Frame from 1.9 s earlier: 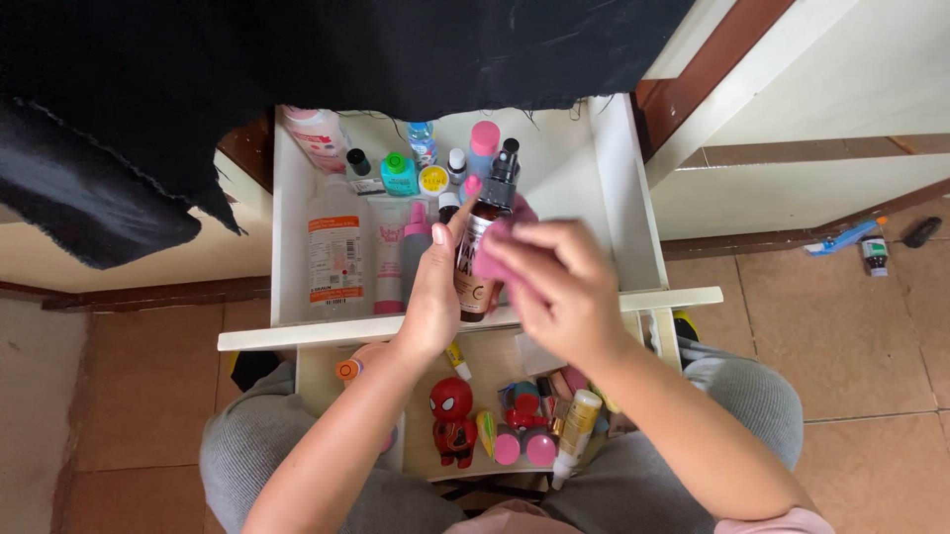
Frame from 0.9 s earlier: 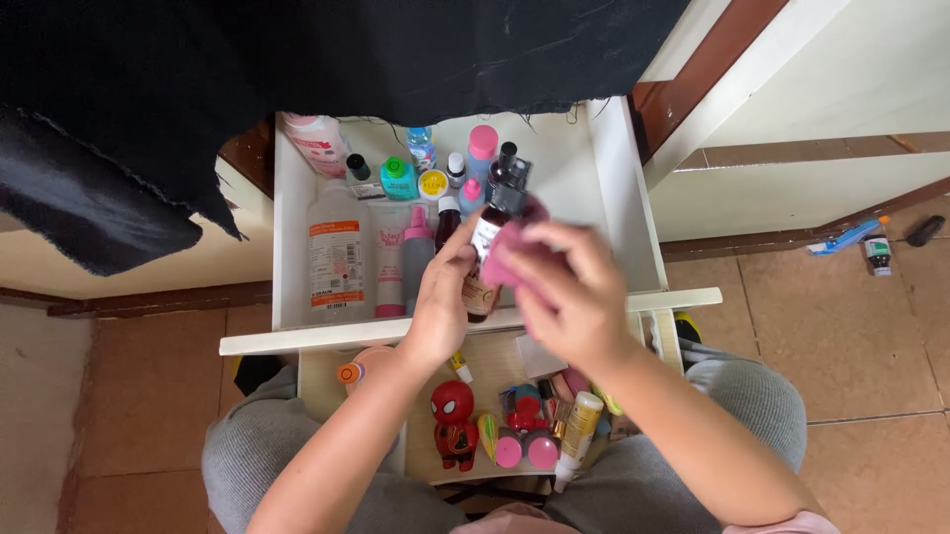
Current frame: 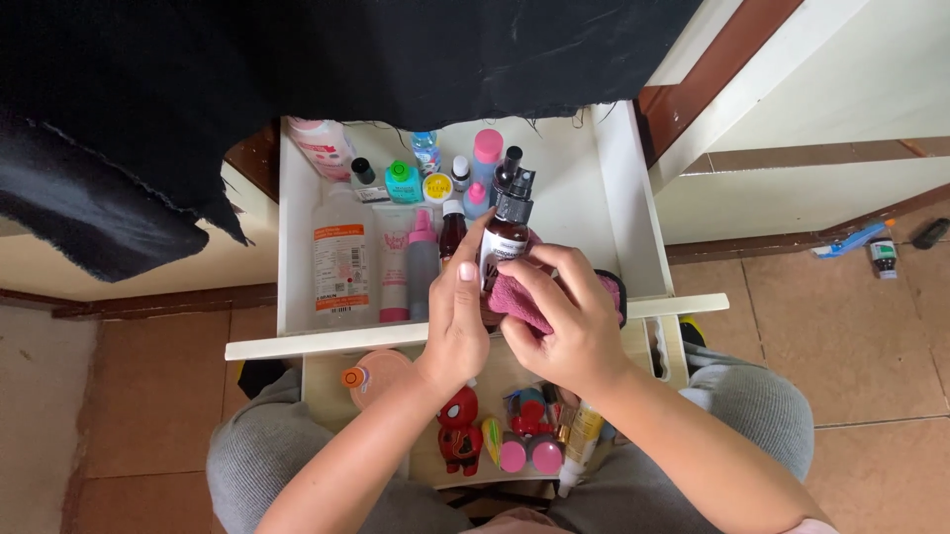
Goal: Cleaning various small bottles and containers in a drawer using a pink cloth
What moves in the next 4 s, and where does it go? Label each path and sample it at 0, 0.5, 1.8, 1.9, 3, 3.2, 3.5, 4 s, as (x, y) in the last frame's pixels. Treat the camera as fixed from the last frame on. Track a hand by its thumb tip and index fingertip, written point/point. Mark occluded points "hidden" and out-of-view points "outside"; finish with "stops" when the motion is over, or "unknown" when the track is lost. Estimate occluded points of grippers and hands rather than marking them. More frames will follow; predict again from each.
brown Vanila Latte spray bottle: (505, 243) (496, 244) (511, 260) (517, 260) (518, 235) (490, 217) (515, 231) (523, 250)
pink cloth with black trim: (525, 297) (527, 302) (563, 258) (567, 254) (600, 248) (533, 303) (546, 297) (542, 302)
left hand: (466, 261)/(500, 209) (453, 262)/(488, 208) (482, 259)/(514, 308) (486, 258)/(516, 313) (480, 245)/(523, 256) (452, 245)/(483, 213) (469, 253)/(511, 277) (475, 250)/(484, 236)
right hand: (524, 297)/(501, 264) (517, 310)/(490, 274) (565, 243)/(558, 224) (571, 240)/(565, 220) (627, 220)/(639, 193) (495, 304)/(496, 291) (524, 267)/(532, 244) (499, 291)/(510, 235)

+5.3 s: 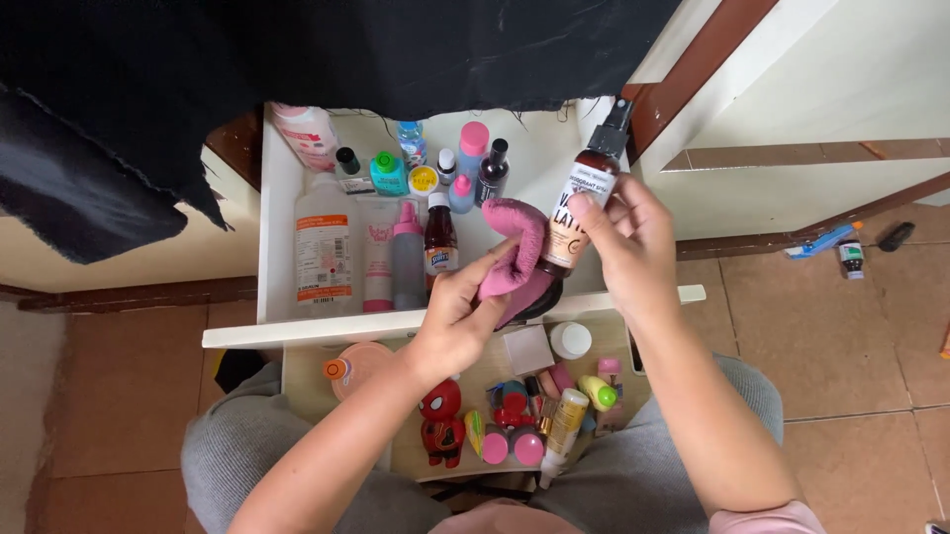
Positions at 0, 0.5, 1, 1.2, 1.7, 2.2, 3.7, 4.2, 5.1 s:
brown Vanila Latte spray bottle: (585, 193) (577, 203) (566, 208) (582, 198) (518, 239) (480, 235) (489, 210) (463, 229) (453, 242)
pink cloth with black trim: (514, 260) (518, 252) (508, 246) (517, 248) (486, 253) (521, 273) (517, 273) (552, 237) (523, 247)
left hand: (505, 287)/(526, 234) (499, 287)/(527, 232) (490, 286)/(520, 230) (493, 290)/(524, 241) (529, 298)/(506, 215) (499, 283)/(477, 215) (479, 243)/(477, 188) (482, 241)/(488, 227) (484, 242)/(472, 223)
right hand: (576, 195)/(584, 176) (566, 211)/(574, 196) (551, 221)/(561, 196) (576, 206)/(577, 188) (512, 262)/(516, 227) (529, 266)/(512, 251) (521, 267)/(498, 266) (579, 215)/(586, 193) (543, 250)/(541, 237)

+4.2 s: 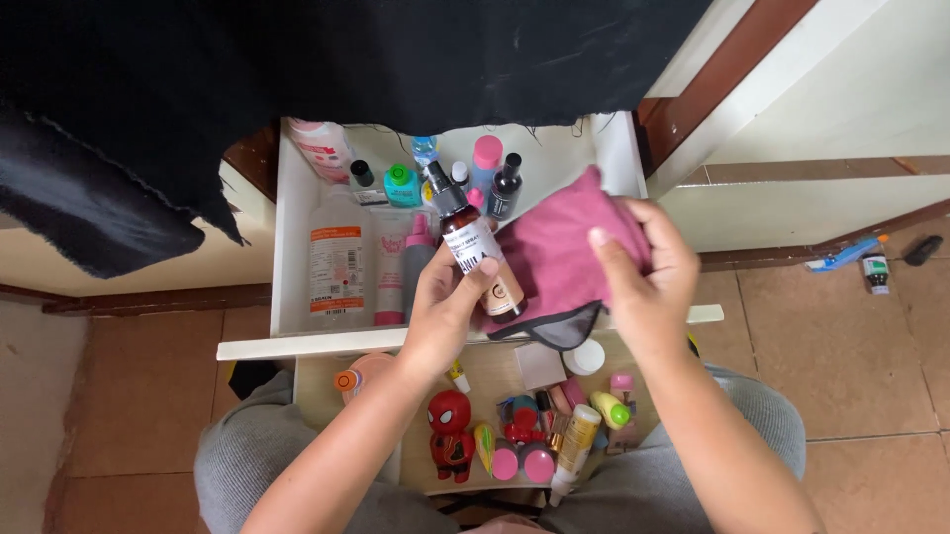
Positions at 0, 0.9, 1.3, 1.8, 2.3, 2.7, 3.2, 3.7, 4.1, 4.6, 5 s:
brown Vanila Latte spray bottle: (473, 246) (463, 260) (472, 270) (489, 262) (464, 252) (509, 275) (514, 278) (522, 282) (512, 277) (514, 283) (508, 273)
pink cloth with black trim: (564, 255) (534, 266) (543, 274) (617, 241) (513, 322) (564, 258) (566, 278) (571, 272) (566, 269) (565, 266) (544, 277)
left hand: (492, 260)/(498, 244) (494, 261)/(483, 240) (493, 283)/(493, 263) (456, 243)/(505, 255) (404, 246)/(477, 226) (457, 261)/(516, 242) (489, 275)/(528, 241) (495, 277)/(530, 247) (530, 301)/(529, 246) (527, 304)/(531, 243) (530, 296)/(524, 240)
right hand: (592, 234)/(599, 211) (554, 271)/(552, 257) (539, 258)/(560, 199) (609, 227)/(637, 204) (487, 334)/(482, 339) (564, 238)/(552, 225) (572, 255)/(544, 263) (582, 253)/(557, 255) (580, 258)/(548, 257) (576, 255)/(553, 237) (568, 266)/(528, 260)

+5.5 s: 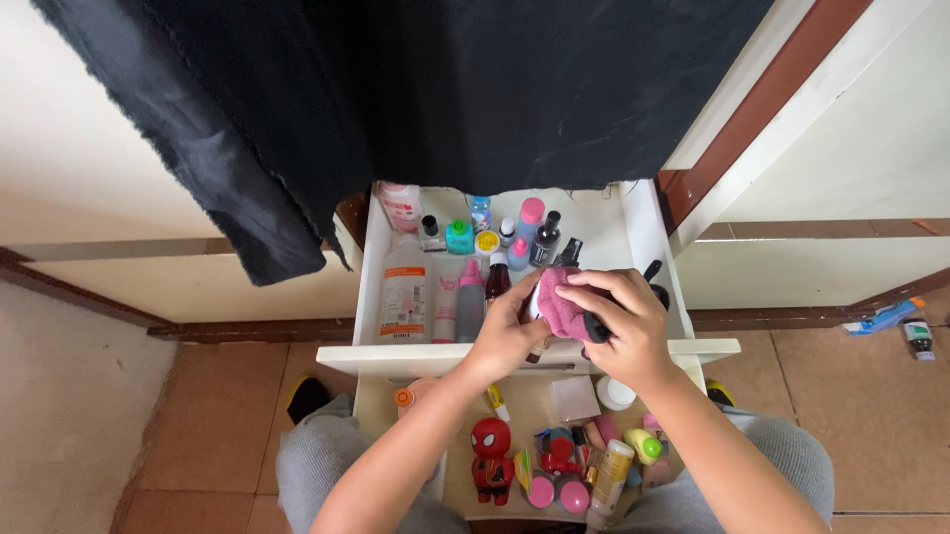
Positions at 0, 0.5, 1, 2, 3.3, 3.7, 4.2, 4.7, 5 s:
brown Vanila Latte spray bottle: (540, 301) (552, 307) (548, 311) (551, 315) (528, 290) (536, 283) (531, 291) (562, 300) (576, 310)
pink cloth with black trim: (567, 304) (581, 294) (576, 296) (585, 293) (570, 304) (563, 329) (554, 346) (658, 298) (644, 318)
left hand: (563, 319)/(561, 270) (574, 328)/(567, 277) (572, 333)/(564, 286) (569, 339)/(564, 290) (503, 285)/(537, 270) (513, 294)/(540, 276) (508, 290)/(537, 290) (530, 288)/(565, 290) (546, 300)/(572, 296)
right hand: (589, 300)/(559, 292) (604, 292)/(575, 283) (603, 294)/(568, 288) (605, 287)/(568, 289) (581, 314)/(560, 293) (564, 335)/(549, 310) (544, 349)/(540, 336) (657, 287)/(638, 262) (629, 281)/(602, 261)

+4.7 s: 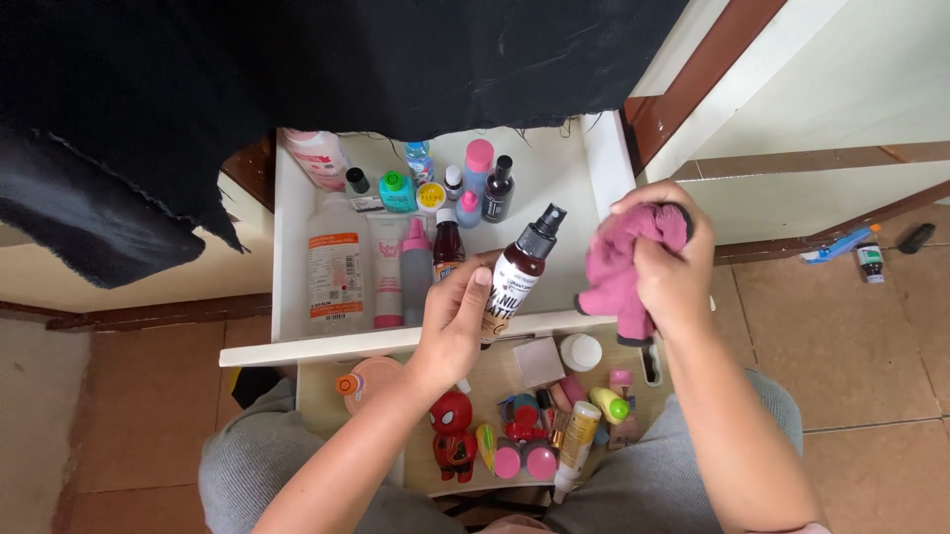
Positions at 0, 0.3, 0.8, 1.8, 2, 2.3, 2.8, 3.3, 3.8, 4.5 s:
brown Vanila Latte spray bottle: (517, 276) (533, 287) (531, 290) (465, 250) (472, 252) (466, 250) (471, 251) (498, 266) (469, 238) (473, 234)
pink cloth with black trim: (629, 267) (614, 295) (612, 299) (534, 307) (529, 316) (520, 312) (508, 313) (550, 273) (505, 323) (509, 325)
left hand: (476, 265)/(519, 263) (497, 279)/(528, 270) (495, 278)/(529, 285) (442, 262)/(473, 237) (448, 261)/(485, 237) (445, 264)/(480, 239) (447, 264)/(484, 246) (470, 274)/(509, 269) (442, 259)/(479, 231) (457, 273)/(460, 220)
right hand: (628, 252)/(606, 225) (595, 252)/(562, 226) (570, 239)/(562, 234) (479, 335)/(472, 319) (474, 330)/(485, 302) (515, 328)/(494, 295) (488, 320)/(487, 307) (550, 265)/(546, 249) (475, 341)/(466, 342) (500, 336)/(480, 338)

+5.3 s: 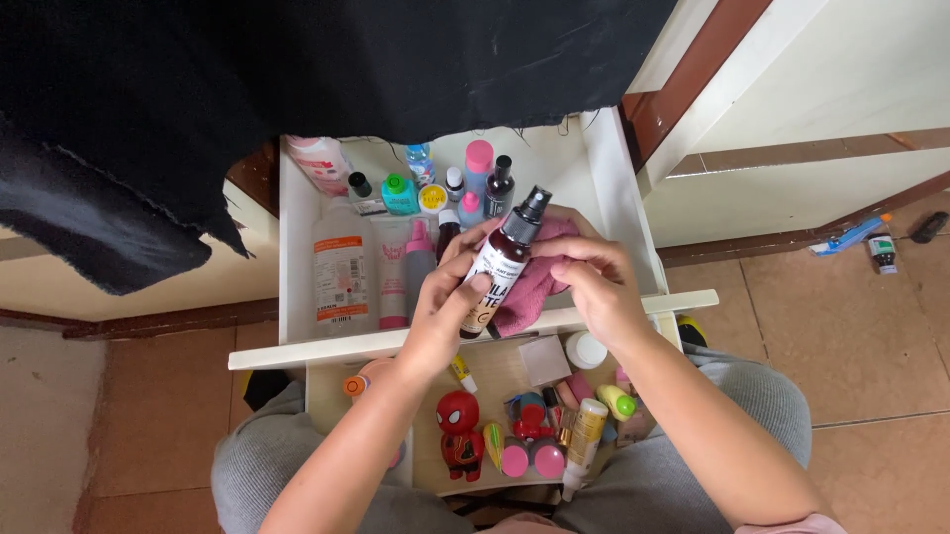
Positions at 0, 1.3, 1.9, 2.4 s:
brown Vanila Latte spray bottle: (499, 263) (578, 223) (607, 206) (602, 202)
pink cloth with black trim: (531, 279) (514, 259) (521, 268) (362, 238)
left hand: (492, 277)/(511, 276) (494, 299)/(519, 245) (491, 298)/(518, 252) (338, 266)/(342, 218)
right hand: (547, 275)/(527, 251) (591, 220)/(586, 203) (612, 203)/(615, 173) (607, 216)/(616, 179)

